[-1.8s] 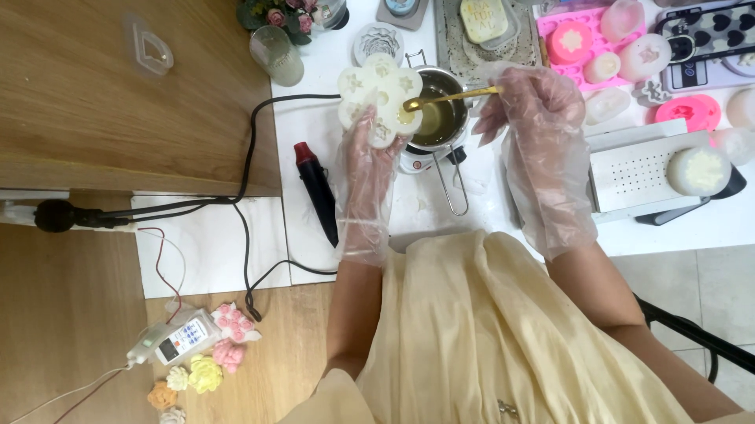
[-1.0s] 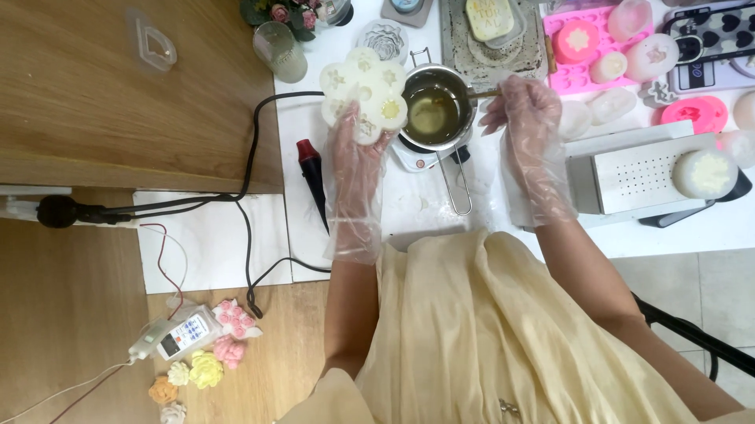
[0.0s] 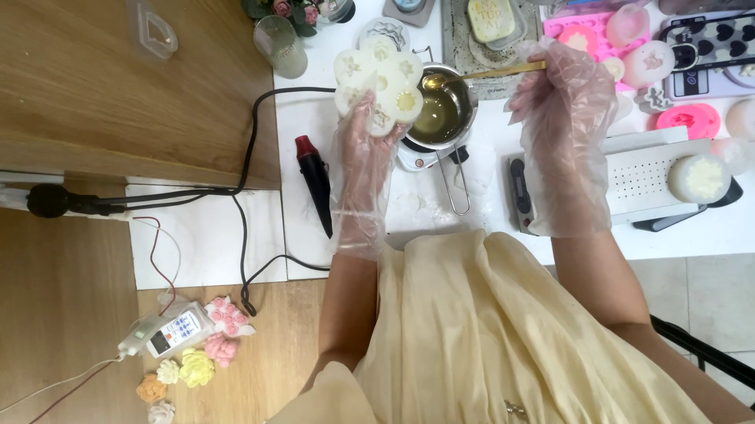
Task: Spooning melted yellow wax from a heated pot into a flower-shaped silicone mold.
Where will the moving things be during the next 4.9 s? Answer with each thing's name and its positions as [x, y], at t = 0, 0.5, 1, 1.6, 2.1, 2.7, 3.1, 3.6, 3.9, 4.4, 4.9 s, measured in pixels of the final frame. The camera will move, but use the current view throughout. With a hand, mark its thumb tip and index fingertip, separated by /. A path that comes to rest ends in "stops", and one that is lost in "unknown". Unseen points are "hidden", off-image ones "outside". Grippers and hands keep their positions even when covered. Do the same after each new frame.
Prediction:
white flower-shaped silicone mold: [379, 84] [386, 82] [374, 86] [360, 89] [373, 87] [379, 83] [376, 76] [391, 36] [386, 27] [372, 47] [396, 60]
long gold spoon: [484, 74] [461, 87] [485, 80] [452, 118] [479, 73] [470, 82] [499, 72] [456, 121] [455, 123] [489, 58] [486, 62]
left hand: [366, 104]/[373, 87] [369, 102]/[379, 86] [359, 104]/[370, 87] [383, 128]/[353, 99] [361, 103]/[366, 89] [365, 100]/[373, 86] [403, 119]/[369, 82] [345, 48]/[370, 26] [349, 43]/[368, 20] [402, 98]/[369, 58] [374, 79]/[391, 63]
right hand: [563, 52]/[537, 59] [522, 71]/[505, 78] [548, 63]/[529, 68] [494, 94]/[482, 104] [557, 45]/[530, 53] [536, 65]/[518, 69] [569, 56]/[550, 63] [490, 98]/[482, 109] [499, 98]/[487, 108] [566, 26]/[549, 33] [568, 37]/[543, 51]

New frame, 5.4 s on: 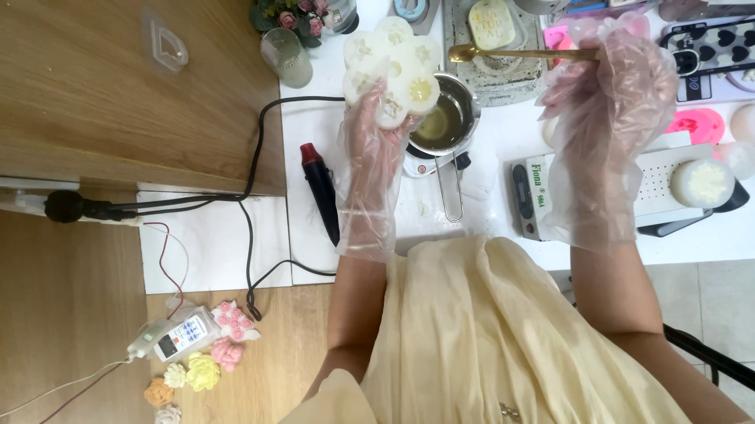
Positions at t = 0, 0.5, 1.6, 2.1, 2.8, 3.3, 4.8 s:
white flower-shaped silicone mold: [393, 71] [371, 75] [364, 75] [387, 72] [389, 81] [422, 87] [426, 95]
long gold spoon: [521, 53] [465, 121] [467, 113] [484, 65] [528, 71] [514, 99] [499, 116]
left hand: [373, 92]/[384, 75] [383, 112]/[368, 85] [353, 101]/[358, 84] [368, 89]/[378, 75] [366, 94]/[381, 78] [391, 102]/[406, 84] [393, 96]/[411, 74]
right hand: [620, 46]/[595, 55] [495, 97]/[485, 111] [517, 91]/[501, 98] [576, 33]/[555, 48] [608, 65]/[582, 70] [578, 91]/[556, 93] [544, 100]/[524, 108]

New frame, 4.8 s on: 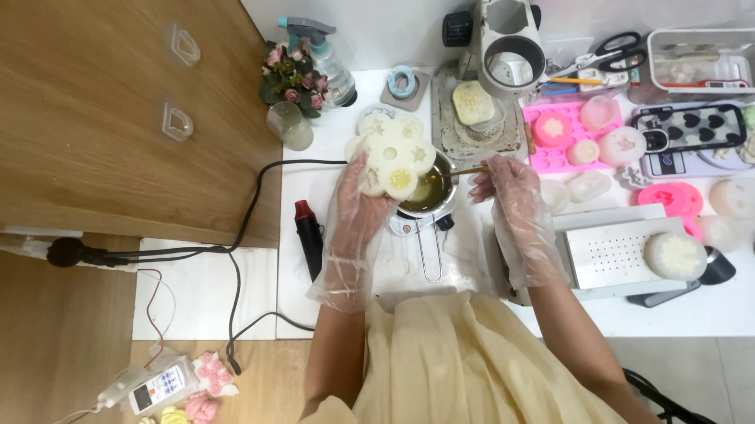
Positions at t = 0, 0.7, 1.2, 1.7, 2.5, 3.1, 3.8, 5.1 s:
white flower-shaped silicone mold: [390, 153] [391, 156] [383, 154] [379, 153] [383, 160] [386, 157] [397, 158] [425, 158]
long gold spoon: [462, 172] [462, 172] [453, 174] [451, 173] [447, 182] [439, 184] hidden hidden
left hand: [360, 154]/[379, 136] [342, 161]/[374, 143] [328, 167]/[367, 147] [330, 173]/[365, 146] [338, 189]/[366, 149] [341, 189]/[383, 148] [345, 171]/[381, 147] [360, 171]/[401, 151]
right hand: [499, 158]/[485, 166] [502, 155]/[490, 163] [496, 160]/[484, 165] [494, 159]/[483, 164] [480, 166]/[471, 175] [458, 171]/[452, 176] [463, 167]/[448, 167] [478, 150]/[466, 148]

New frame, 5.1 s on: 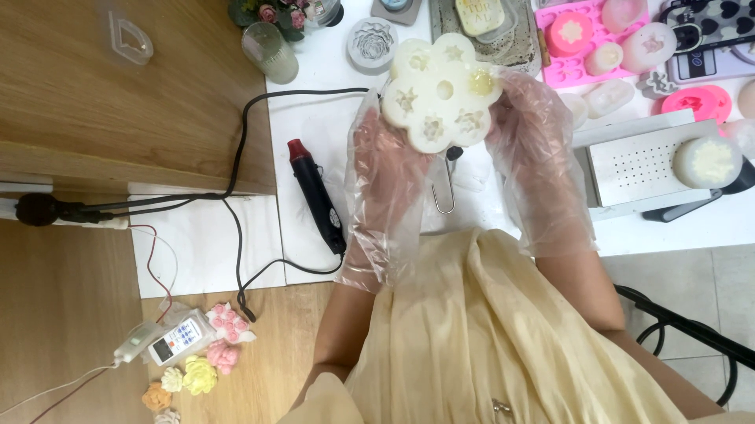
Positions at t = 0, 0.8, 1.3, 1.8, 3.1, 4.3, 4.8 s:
white flower-shaped silicone mold: [444, 90] [423, 101] [376, 97] [365, 102] [384, 70] [371, 67] [354, 85]
long gold spoon: hidden hidden [452, 118] [444, 116] [454, 111] [477, 113] [435, 134]
left hand: [367, 110]/[413, 83] [367, 111]/[404, 91] [319, 113]/[357, 83] [315, 119]/[341, 91] [339, 84]/[362, 61] [328, 87]/[351, 59] [311, 104]/[334, 78]
right hand: [508, 75]/[492, 73] [487, 69]/[477, 65] [496, 74]/[507, 66] [468, 111]/[472, 118] [518, 116]/[511, 116] [510, 116]/[503, 119] [464, 127]/[465, 136]

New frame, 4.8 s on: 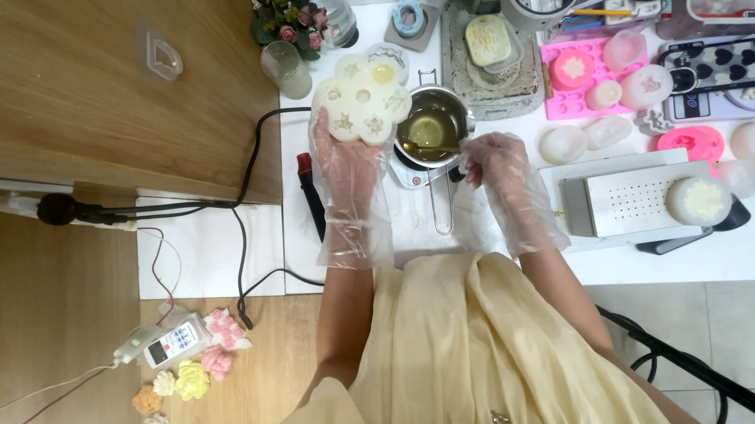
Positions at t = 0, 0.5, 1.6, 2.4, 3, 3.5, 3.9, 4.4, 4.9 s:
white flower-shaped silicone mold: [362, 97] [363, 95] [342, 93] [346, 96] [373, 98] [369, 98] [344, 97] [346, 105] [376, 104]
long gold spoon: [438, 148] [451, 134] [456, 130] [433, 137] [421, 123] [451, 107] [435, 137] [441, 134] [419, 133]
left hand: [321, 112]/[344, 89] [323, 111]/[343, 88] [302, 112]/[322, 85] [307, 113]/[328, 88] [335, 116]/[357, 95] [330, 114]/[353, 92] [306, 116]/[326, 90] [310, 124]/[327, 99] [337, 120]/[360, 97]
right hand: [466, 144]/[466, 152] [503, 137]/[498, 140] [486, 136]/[481, 137] [475, 138]/[469, 142] [464, 125]/[460, 134] [497, 129]/[492, 127] [461, 132]/[455, 136] [485, 133]/[479, 142] [465, 140]/[459, 141]

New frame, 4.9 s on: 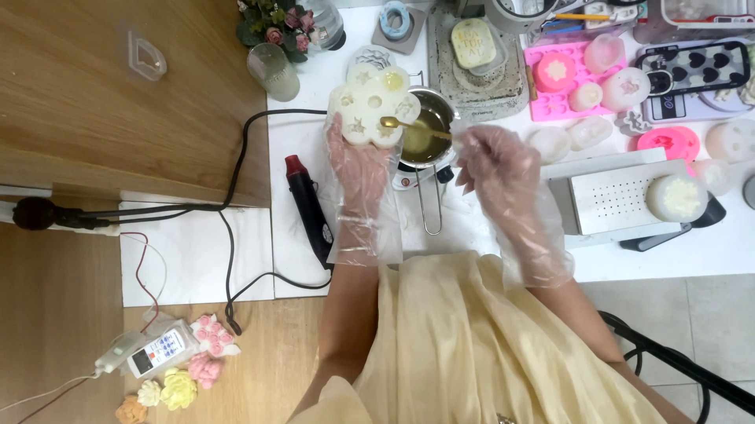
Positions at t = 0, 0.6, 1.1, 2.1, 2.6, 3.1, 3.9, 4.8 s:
white flower-shaped silicone mold: [374, 102] [349, 100] [360, 100] [388, 98] [378, 96] [346, 102] [362, 104] [341, 101]
long gold spoon: [425, 131] [450, 131] [427, 145] [440, 129] [472, 117] [434, 138] [437, 118] [451, 121]
left hand: [335, 119]/[357, 95] [310, 122]/[330, 98] [320, 118]/[342, 93] [349, 112]/[367, 91] [338, 110]/[361, 88] [306, 123]/[327, 98] [325, 119]/[346, 98] [303, 119]/[322, 95]
right hand: [470, 138]/[463, 139] [483, 136]/[475, 141] [453, 136]/[452, 151] [489, 133]/[482, 139] [518, 137]/[507, 137] [459, 134]/[455, 140] [486, 111]/[482, 130] [485, 122]/[477, 127]

